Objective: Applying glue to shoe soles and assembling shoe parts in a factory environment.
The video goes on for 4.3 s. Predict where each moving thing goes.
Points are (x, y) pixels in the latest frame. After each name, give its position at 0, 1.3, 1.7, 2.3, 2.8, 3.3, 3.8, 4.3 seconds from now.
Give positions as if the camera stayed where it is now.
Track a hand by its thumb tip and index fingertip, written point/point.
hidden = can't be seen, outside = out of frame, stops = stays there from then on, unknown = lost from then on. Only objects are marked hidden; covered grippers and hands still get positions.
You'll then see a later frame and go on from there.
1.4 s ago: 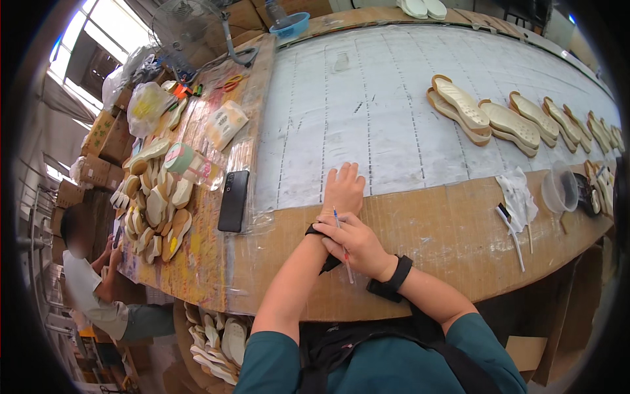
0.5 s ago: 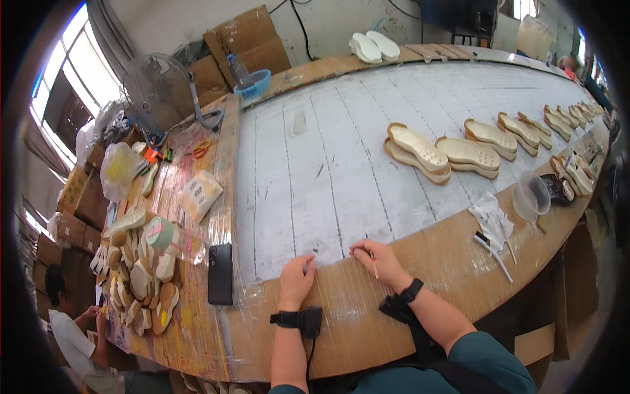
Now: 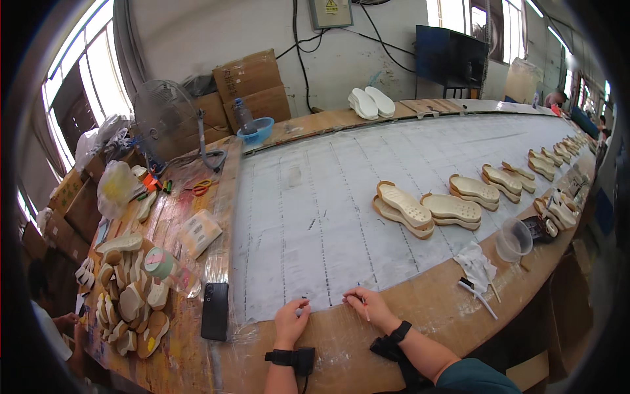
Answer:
thin pen refill with blue tip: (366, 309) (373, 288) (370, 288) (575, 298) hidden hidden hidden hidden
left hand: (307, 307)/(306, 302) (316, 307)/(313, 301) (316, 305)/(314, 300) (319, 299)/(317, 295) (318, 299)/(316, 296) (320, 300)/(319, 296) stops
right hand: (348, 298)/(345, 295) (366, 294)/(365, 275) (368, 292)/(366, 282) (593, 285)/(577, 221) unknown

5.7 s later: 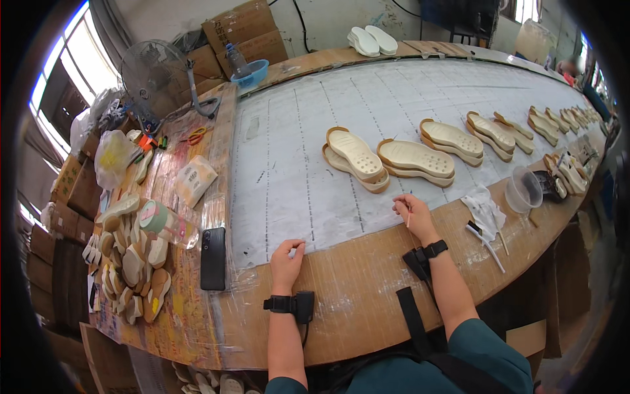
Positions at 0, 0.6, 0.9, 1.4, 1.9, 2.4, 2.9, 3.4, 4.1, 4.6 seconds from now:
thin pen refill with blue tip: (408, 217) hidden hidden hidden (380, 293) (378, 299) (383, 306) hidden hidden hidden
pair of cream and tan soles: (355, 159) (345, 160) (336, 165) (302, 238) (327, 290) (340, 288) (338, 290) (366, 293) (368, 288) (374, 291)
left hand: (302, 245)/(301, 242) (303, 240)/(302, 237) (302, 238)/(301, 235) (304, 240)/(302, 226) (312, 287)/(332, 272) (334, 300)/(332, 276) (331, 302)/(329, 281) (358, 310)/(328, 270) (317, 289)/(335, 267) (339, 303)/(340, 273)
right hand: (397, 203)/(396, 201) (371, 163)/(382, 153) (362, 172)/(379, 162) (352, 253)/(355, 217) (353, 290)/(357, 244) (348, 319)/(354, 260) (352, 329)/(362, 267) (386, 277)/(373, 263) (386, 261)/(361, 263) (396, 266)/(369, 262)

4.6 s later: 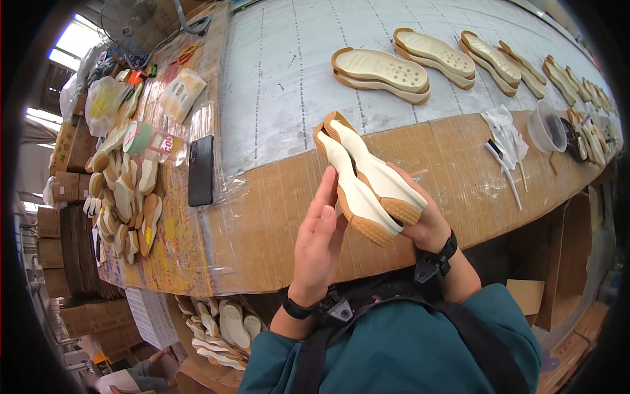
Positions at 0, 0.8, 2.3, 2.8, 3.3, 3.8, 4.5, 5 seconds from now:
thin pen refill with blue tip: hidden (490, 190) hidden (482, 220) (456, 267) (465, 272) (483, 260) (529, 228)
pair of cream and tan soles: (366, 178) (351, 183) (320, 183) (307, 174) (286, 179) (300, 177) (320, 175) (330, 171)
white brush with black bristles: (505, 172) (499, 153) (576, 112) (433, 194) (394, 248) (403, 258) (425, 243) (500, 177)
left hand: (326, 206)/(331, 171) (314, 212)/(357, 172) (288, 217)/(323, 167) (282, 206)/(314, 159) (281, 227)/(293, 167) (289, 224)/(299, 164) (304, 218)/(333, 153) (300, 215)/(327, 157)
right hand: (399, 168)/(367, 161) (493, 170)/(494, 166) (582, 129)/(582, 123) (467, 206)/(455, 189) (447, 256)/(425, 240) (457, 264)/(432, 248) (468, 257)/(449, 241) (521, 209)/(517, 187)

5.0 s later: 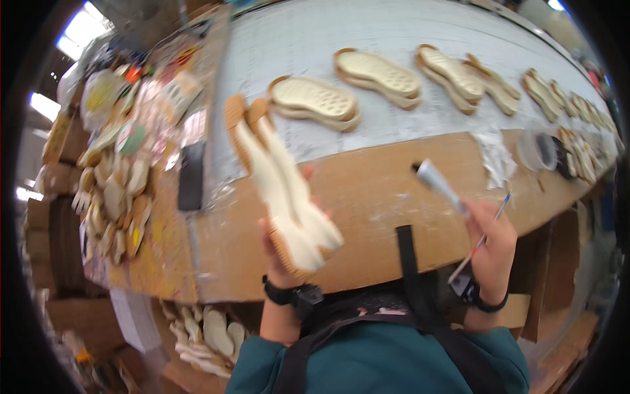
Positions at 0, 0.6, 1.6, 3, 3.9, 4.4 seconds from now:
thin pen refill with blue tip: (480, 239) (494, 198) hidden (361, 214) hidden hidden
pair of cream and tan soles: (282, 185) (341, 200) (352, 240) stops
pair of cream and tan soles: (314, 101) (314, 101) (293, 107) (271, 208) (338, 227) (341, 230)
pair of cream and tan soles: (378, 78) (378, 78) (378, 78) (378, 78) (378, 78) (340, 82)
white brush with black bristles: (445, 190) (519, 179) stops
left hand: (251, 222)/(283, 173) (297, 221)/(370, 198) (301, 226)/(300, 215) (244, 206)/(270, 176) (340, 239)/(324, 209) (324, 244)/(283, 198)
right hand: (472, 220)/(465, 199) (482, 188)/(483, 167) (316, 108)/(321, 99) (310, 272)/(325, 174) (376, 81)/(384, 78) (393, 110)/(381, 104)

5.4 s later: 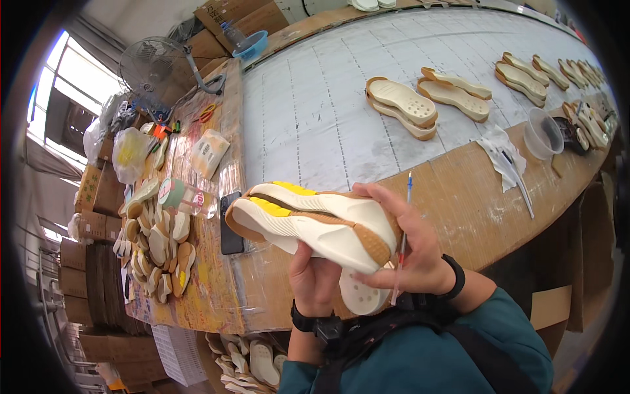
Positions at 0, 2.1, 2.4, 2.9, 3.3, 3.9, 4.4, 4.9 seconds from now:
thin pen refill with blue tip: (403, 239) hidden hidden hidden (392, 273) (383, 277) (351, 309) hidden
pair of cream and tan soles: (368, 297) (351, 272) (355, 270) (361, 247) (334, 258) (344, 268) (291, 281) (226, 346)
pair of cream and tan soles: (362, 290) (323, 285) (327, 283) (323, 291) (321, 273) (322, 284) (285, 305) (232, 361)
pair of cream and tan soles: (313, 225) (289, 306) (294, 304) (299, 308) (301, 302) (302, 312) (280, 333) (242, 377)
single cream and tan sole: hidden (335, 273) (338, 272) (338, 258) stops
right hand: (362, 278)/(369, 187) (359, 270)/(351, 246) (356, 284)/(354, 246) (385, 261)/(385, 206) (375, 289)/(370, 219) (361, 302)/(350, 239) (322, 320)/(301, 263) (344, 251)/(334, 226)

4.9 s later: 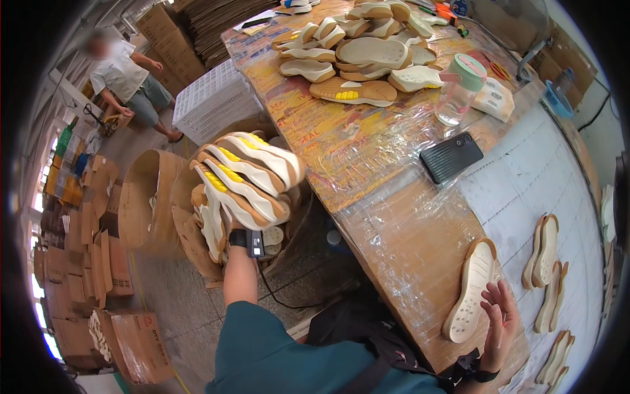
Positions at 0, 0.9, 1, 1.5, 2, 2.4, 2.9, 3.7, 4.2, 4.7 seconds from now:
thin pen refill with blue tip: hidden hidden hidden hidden hidden (467, 345) (459, 356) (451, 345) (440, 344) (449, 345)
pair of cream and tan soles: (268, 161) (175, 158) (203, 161) hidden hidden hidden hidden hidden hidden hidden
pair of cream and tan soles: (252, 174) (182, 167) (212, 166) hidden hidden hidden hidden hidden hidden hidden
pair of cream and tan soles: (236, 192) (189, 177) (218, 173) hidden hidden hidden hidden hidden hidden hidden
single cream and tan sole: (471, 290) (471, 290) (471, 290) (471, 290) (459, 291) (452, 310) (450, 308) (441, 295) (436, 293) (435, 305)
left hand: (224, 184)/(235, 174) (186, 180)/(191, 174) (201, 177)/(206, 175) (280, 174)/(280, 170) (426, 291)/(433, 256) (459, 321)/(454, 267) (457, 328)/(459, 270) (447, 311)/(443, 267) (446, 317)/(445, 274) (444, 317)/(447, 281)
right hand: (496, 304)/(503, 281) (467, 276)/(470, 259) (467, 278)/(470, 261) (484, 300)/(488, 286) (460, 322)/(479, 302) (447, 343)/(479, 318) (457, 341)/(468, 324) (437, 338)/(464, 316) (434, 335)/(456, 322) (442, 334)/(453, 322)

